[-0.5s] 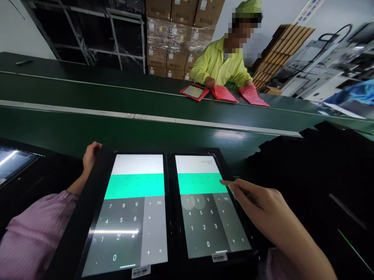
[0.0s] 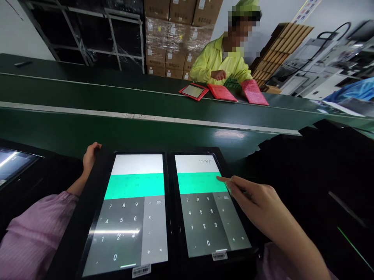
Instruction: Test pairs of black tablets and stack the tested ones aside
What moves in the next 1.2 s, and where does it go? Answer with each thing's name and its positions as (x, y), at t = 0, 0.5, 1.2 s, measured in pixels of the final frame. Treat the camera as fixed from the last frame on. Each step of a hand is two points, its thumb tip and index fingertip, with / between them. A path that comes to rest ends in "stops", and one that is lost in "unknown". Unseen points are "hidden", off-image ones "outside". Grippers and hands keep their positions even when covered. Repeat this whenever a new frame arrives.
right hand: (222, 183)/(220, 195) (224, 193)/(212, 192) (147, 196)/(147, 190)

